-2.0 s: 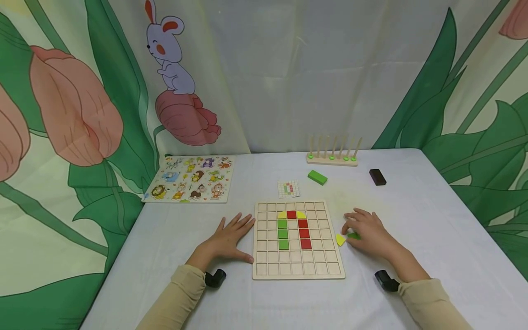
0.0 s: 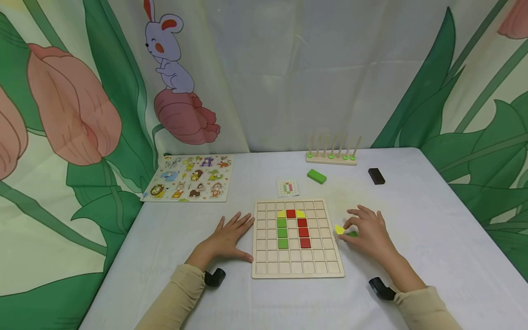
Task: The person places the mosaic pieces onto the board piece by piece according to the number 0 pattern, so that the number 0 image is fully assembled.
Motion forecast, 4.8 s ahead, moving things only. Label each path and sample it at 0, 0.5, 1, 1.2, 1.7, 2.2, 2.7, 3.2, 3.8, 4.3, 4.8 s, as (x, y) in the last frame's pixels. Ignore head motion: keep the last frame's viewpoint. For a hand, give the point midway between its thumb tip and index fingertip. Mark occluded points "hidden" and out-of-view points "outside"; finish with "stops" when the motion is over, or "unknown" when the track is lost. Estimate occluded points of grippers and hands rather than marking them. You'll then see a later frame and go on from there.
yellow quarter-circle mosaic piece: (339, 230) (290, 245) (284, 255) stops
right hand: (345, 237) (298, 251) (291, 261) (291, 260) (293, 257) (340, 233) (386, 229) (399, 254) (393, 253) (401, 259) (387, 255)

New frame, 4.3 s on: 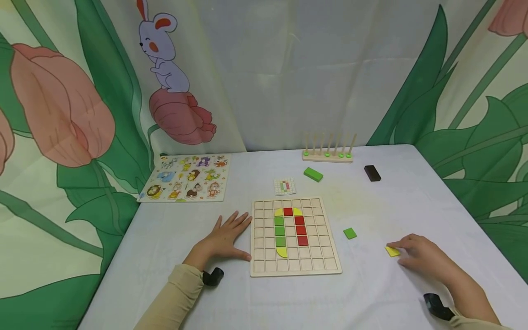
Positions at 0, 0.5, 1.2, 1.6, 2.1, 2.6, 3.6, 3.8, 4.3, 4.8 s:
yellow quarter-circle mosaic piece: (393, 251) (379, 249) (378, 248) (377, 248) (377, 247) (340, 225) (303, 249) stops
right hand: (397, 255) (383, 251) (381, 252) (380, 251) (381, 250) (346, 227) (307, 251) stops

